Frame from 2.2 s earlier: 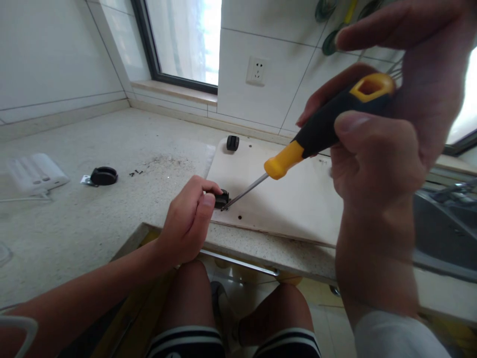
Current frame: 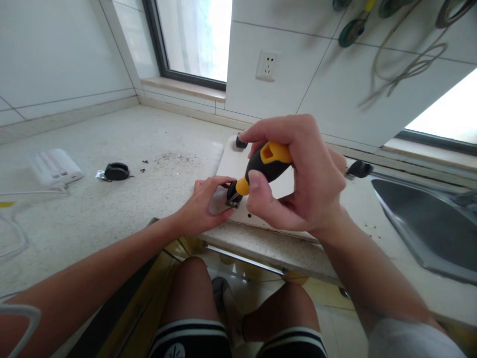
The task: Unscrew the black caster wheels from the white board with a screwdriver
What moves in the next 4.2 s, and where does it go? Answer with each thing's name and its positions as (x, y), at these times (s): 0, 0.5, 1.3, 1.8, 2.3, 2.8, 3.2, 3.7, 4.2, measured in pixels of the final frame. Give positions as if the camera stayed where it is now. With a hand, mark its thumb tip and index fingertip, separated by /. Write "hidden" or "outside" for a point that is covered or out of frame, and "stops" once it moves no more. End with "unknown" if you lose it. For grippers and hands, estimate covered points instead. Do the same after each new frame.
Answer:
yellow and black screwdriver: (255, 172) (242, 177) (242, 181) (245, 182) (249, 183) (242, 182) (241, 177) (238, 186) (238, 192)
right hand: (255, 180)/(239, 149) (237, 188)/(220, 160) (237, 170)/(231, 164) (231, 182)/(229, 167) (232, 194)/(218, 165) (247, 202)/(234, 155) (248, 181)/(233, 139) (258, 193)/(225, 137) (261, 201)/(233, 134)

